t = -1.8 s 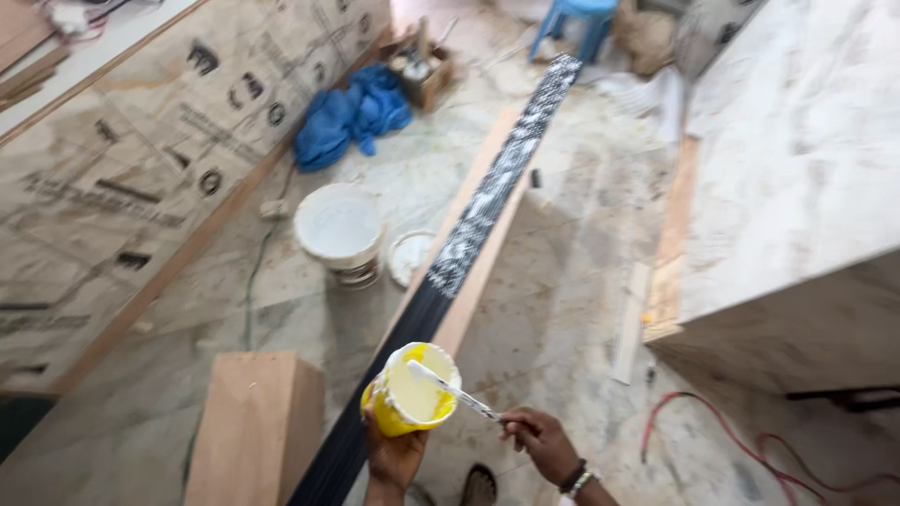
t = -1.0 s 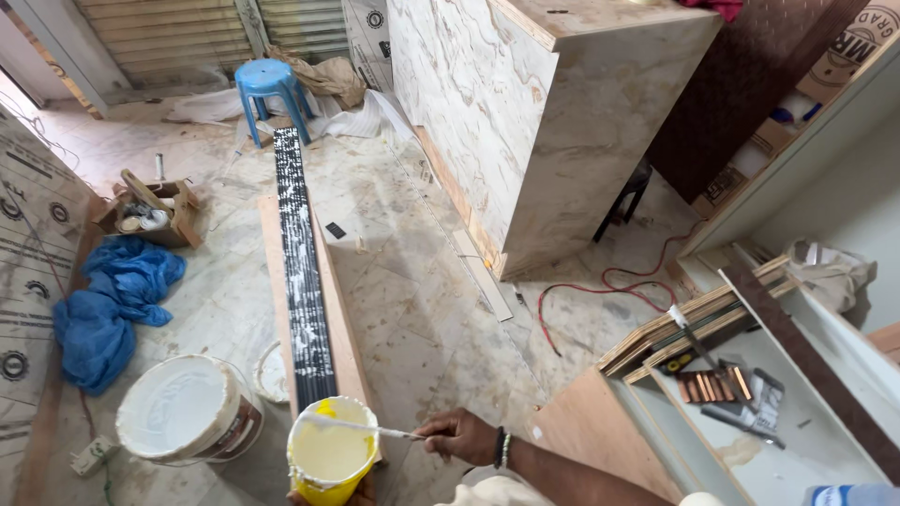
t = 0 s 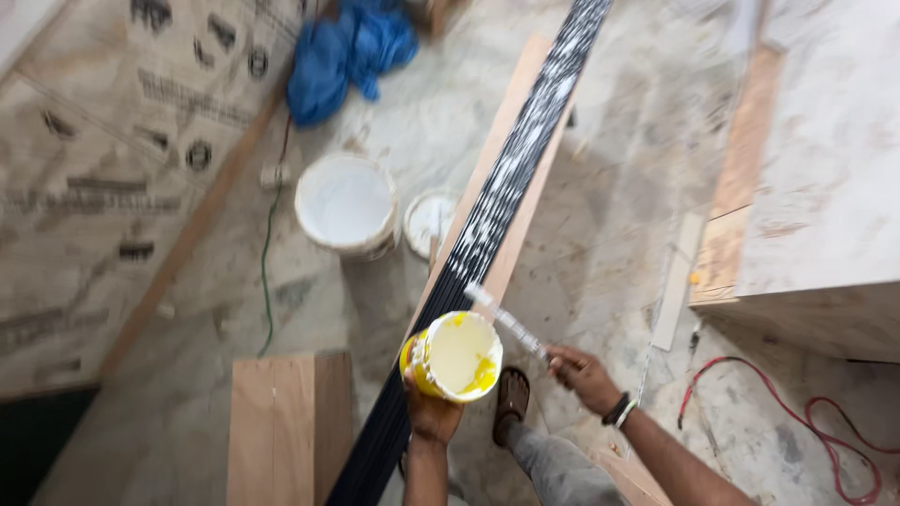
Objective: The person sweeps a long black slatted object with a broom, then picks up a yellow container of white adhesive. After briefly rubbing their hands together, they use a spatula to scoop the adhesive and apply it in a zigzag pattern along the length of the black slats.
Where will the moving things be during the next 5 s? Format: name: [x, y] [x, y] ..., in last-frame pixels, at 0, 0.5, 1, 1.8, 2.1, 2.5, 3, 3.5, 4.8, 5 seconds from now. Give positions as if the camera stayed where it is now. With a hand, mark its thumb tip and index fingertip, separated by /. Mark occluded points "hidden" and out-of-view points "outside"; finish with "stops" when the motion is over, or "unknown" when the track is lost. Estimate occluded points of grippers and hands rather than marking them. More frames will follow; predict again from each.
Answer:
yellow adhesive tub: [453, 357] [437, 401] [422, 420] [423, 433] [411, 438] [389, 440] [412, 429] [442, 404] [384, 466] [385, 468]
long thin glue-coated spatula stick: [520, 332] [496, 310] [504, 317] [476, 319] [489, 331] [471, 420] [464, 424] [498, 408] [490, 339] [488, 363]
left hand: [402, 376]/[418, 340] [396, 416]/[426, 386] [381, 436]/[412, 406] [379, 444]/[413, 415] [366, 446]/[402, 416] [344, 458]/[377, 423] [367, 447]/[396, 415] [395, 423]/[425, 391] [340, 490]/[373, 449] [339, 491]/[372, 449]
right hand: [553, 365]/[544, 354] [519, 330]/[516, 325] [523, 340]/[526, 338] [501, 344]/[501, 336] [506, 366]/[507, 357] [503, 426]/[498, 419] [489, 431]/[480, 419] [526, 425]/[517, 418] [512, 368]/[511, 364] [507, 394]/[506, 387]

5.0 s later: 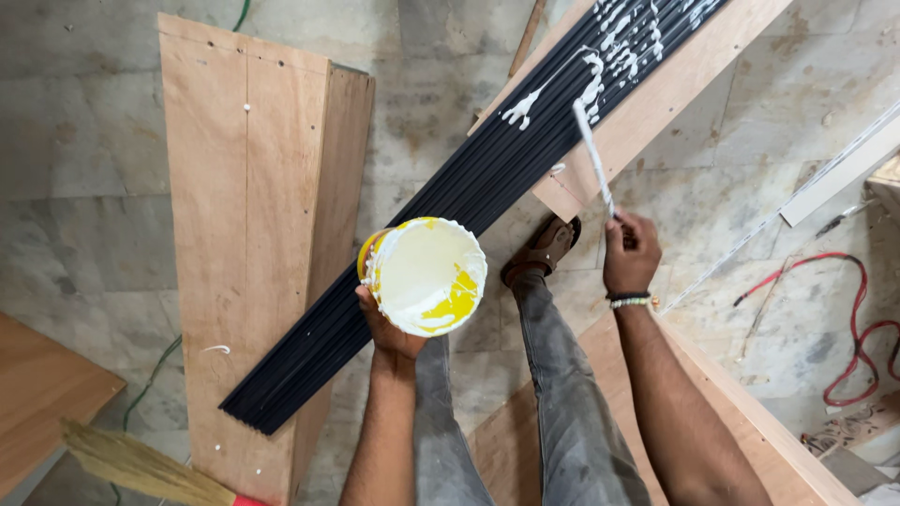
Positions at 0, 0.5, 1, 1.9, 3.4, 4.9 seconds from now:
yellow adhesive tub: [425, 275] [428, 285] [451, 268] [422, 268] [415, 291] [424, 300]
long thin glue-coated spatula stick: [599, 171] [559, 158] [620, 104] [573, 271] [492, 329] [504, 246]
left hand: [357, 292]/[407, 242] [364, 299]/[411, 250] [385, 284]/[434, 236] [349, 288]/[396, 237] [333, 302]/[393, 253] [356, 320]/[406, 271]
right hand: [608, 224]/[612, 213] [595, 197]/[598, 187] [634, 160]/[643, 152] [616, 292]/[609, 278] [527, 367]/[512, 362] [523, 287]/[522, 271]

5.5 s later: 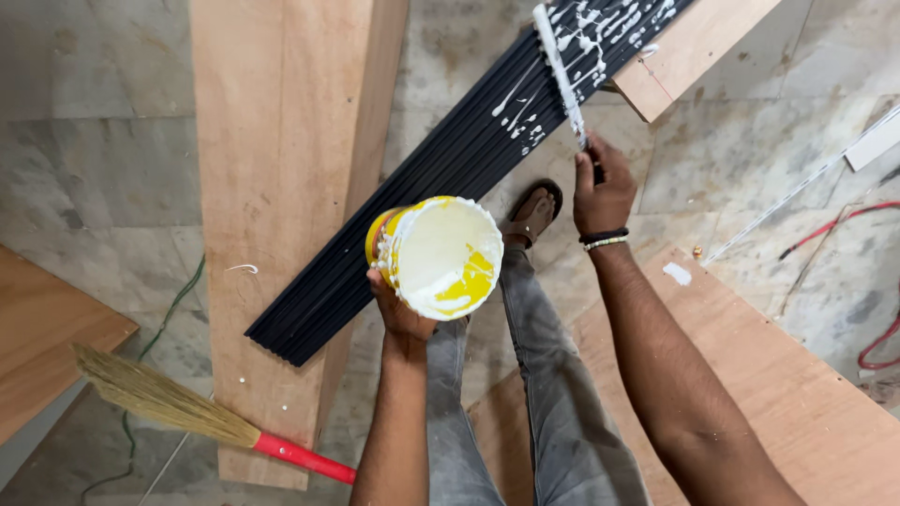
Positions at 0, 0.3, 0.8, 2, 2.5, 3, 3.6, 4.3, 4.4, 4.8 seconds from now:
yellow adhesive tub: [436, 256] [401, 295] [380, 306] [454, 244] [393, 259] [349, 288] [341, 300] [376, 294] [381, 295] [379, 311]
long thin glue-coated spatula stick: [567, 90] [544, 108] [526, 208] [535, 259] [544, 218] [533, 166] [486, 240] [486, 164] [485, 176] [472, 230]
left hand: [368, 276]/[422, 229] [332, 316]/[388, 263] [309, 328]/[364, 278] [373, 260]/[432, 210] [306, 273]/[374, 224] [272, 300]/[338, 252] [265, 309]/[326, 265] [303, 310]/[364, 261] [307, 315]/[364, 265] [308, 334]/[358, 278]
right hand: [581, 158]/[589, 140] [560, 167]/[566, 163] [554, 250]/[550, 244] [577, 283]/[560, 274] [553, 269]/[537, 259] [540, 208]/[528, 215] [505, 278]/[505, 263] [510, 221]/[512, 208] [503, 236]/[506, 227] [492, 279]/[493, 269]

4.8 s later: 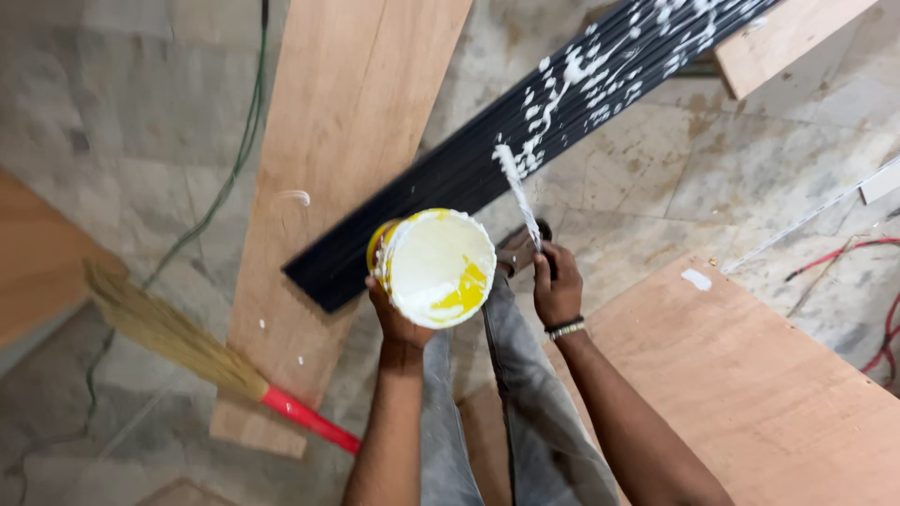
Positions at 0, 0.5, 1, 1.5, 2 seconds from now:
yellow adhesive tub: [433, 267] [432, 264] [432, 282] [406, 285] [401, 276]
long thin glue-coated spatula stick: [523, 205] [541, 288] [497, 330] [486, 303] [528, 211]
left hand: [362, 278]/[412, 233] [366, 275]/[411, 238] [363, 286]/[411, 254] [329, 291]/[389, 248] [323, 289]/[382, 246]
right hand: [538, 256]/[539, 246] [586, 308]/[579, 301] [520, 352]/[521, 337] [512, 335]/[500, 333] [540, 249]/[529, 244]

